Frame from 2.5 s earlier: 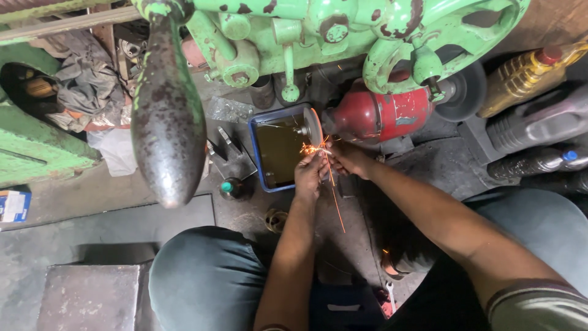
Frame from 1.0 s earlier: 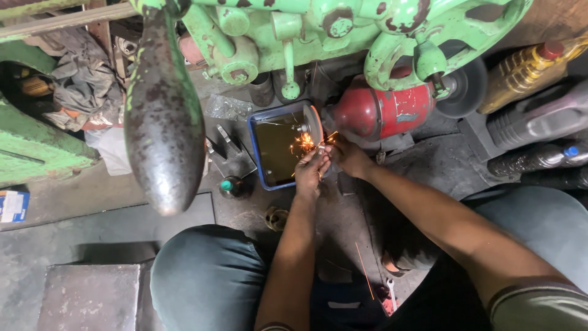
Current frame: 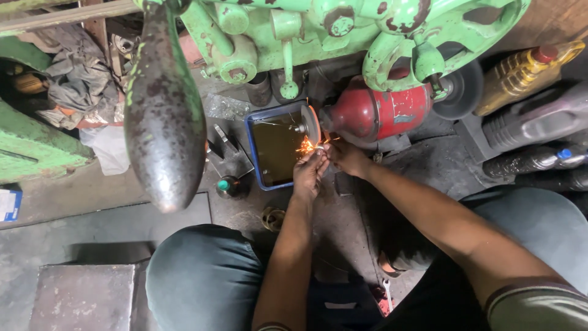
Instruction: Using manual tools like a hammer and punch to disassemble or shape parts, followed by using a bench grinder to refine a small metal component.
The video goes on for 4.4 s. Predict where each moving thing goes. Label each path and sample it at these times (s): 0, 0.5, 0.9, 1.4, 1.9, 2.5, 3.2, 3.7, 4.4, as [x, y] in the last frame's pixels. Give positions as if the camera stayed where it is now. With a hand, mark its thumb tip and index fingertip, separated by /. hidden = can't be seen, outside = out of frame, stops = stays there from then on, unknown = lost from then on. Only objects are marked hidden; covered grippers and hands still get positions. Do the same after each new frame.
right hand: [325, 147]/[324, 147] [327, 144]/[329, 147] [326, 149]/[323, 146] [326, 141]/[327, 146] [326, 148]/[326, 145] [327, 148]/[328, 151] [328, 140]/[333, 158] [328, 146]/[326, 147] [328, 145]/[327, 153]

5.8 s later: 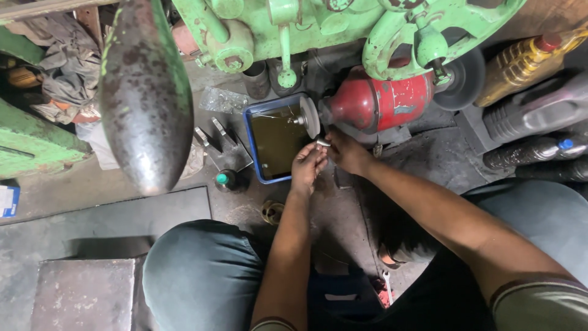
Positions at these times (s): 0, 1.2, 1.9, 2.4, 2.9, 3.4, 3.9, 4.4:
right hand: [326, 150]/[327, 140] [327, 146]/[328, 147] [327, 146]/[326, 139] [327, 141]/[324, 147] [326, 145]/[323, 134] [327, 139]/[326, 143] [325, 144]/[324, 138] [327, 138]/[324, 142]

